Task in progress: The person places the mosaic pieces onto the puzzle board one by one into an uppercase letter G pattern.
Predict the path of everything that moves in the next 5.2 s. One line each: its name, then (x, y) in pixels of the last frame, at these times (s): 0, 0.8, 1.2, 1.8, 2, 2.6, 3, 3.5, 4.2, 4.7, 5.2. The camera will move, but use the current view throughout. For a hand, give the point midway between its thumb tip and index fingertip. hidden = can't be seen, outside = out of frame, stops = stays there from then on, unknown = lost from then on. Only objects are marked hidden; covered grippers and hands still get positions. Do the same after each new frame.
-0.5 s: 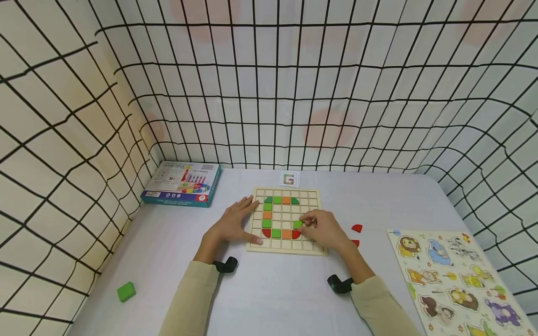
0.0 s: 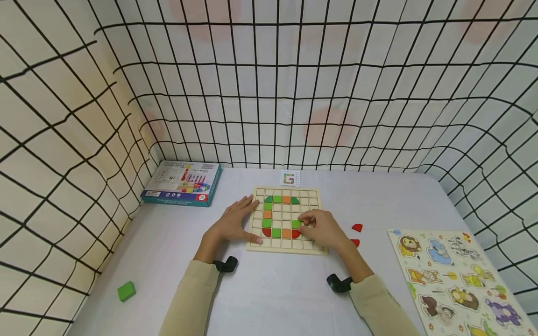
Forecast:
red quarter-circle tile: (357, 227) hidden hidden (357, 226) (354, 225) (347, 222) (339, 218) (320, 215) (301, 214) (296, 214) (296, 216)
right hand: (302, 224) (334, 217) (351, 220) (360, 226) (355, 227) (349, 223) (341, 219) (322, 217) (302, 215) stops

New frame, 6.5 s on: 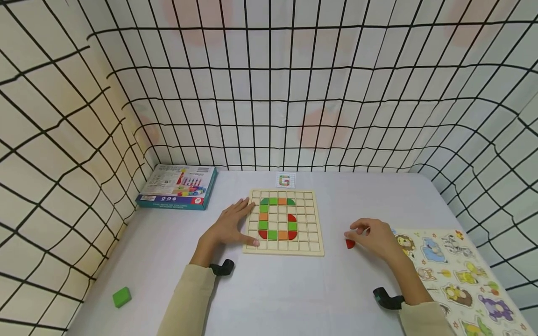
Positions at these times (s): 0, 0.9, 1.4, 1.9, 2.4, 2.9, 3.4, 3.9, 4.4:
red quarter-circle tile: (350, 244) (335, 230) (335, 228) (332, 227) (321, 218) (301, 213) (286, 216) stops
right hand: (350, 232) (340, 230) (340, 232) (337, 227) (326, 218) (306, 214) (291, 215) stops

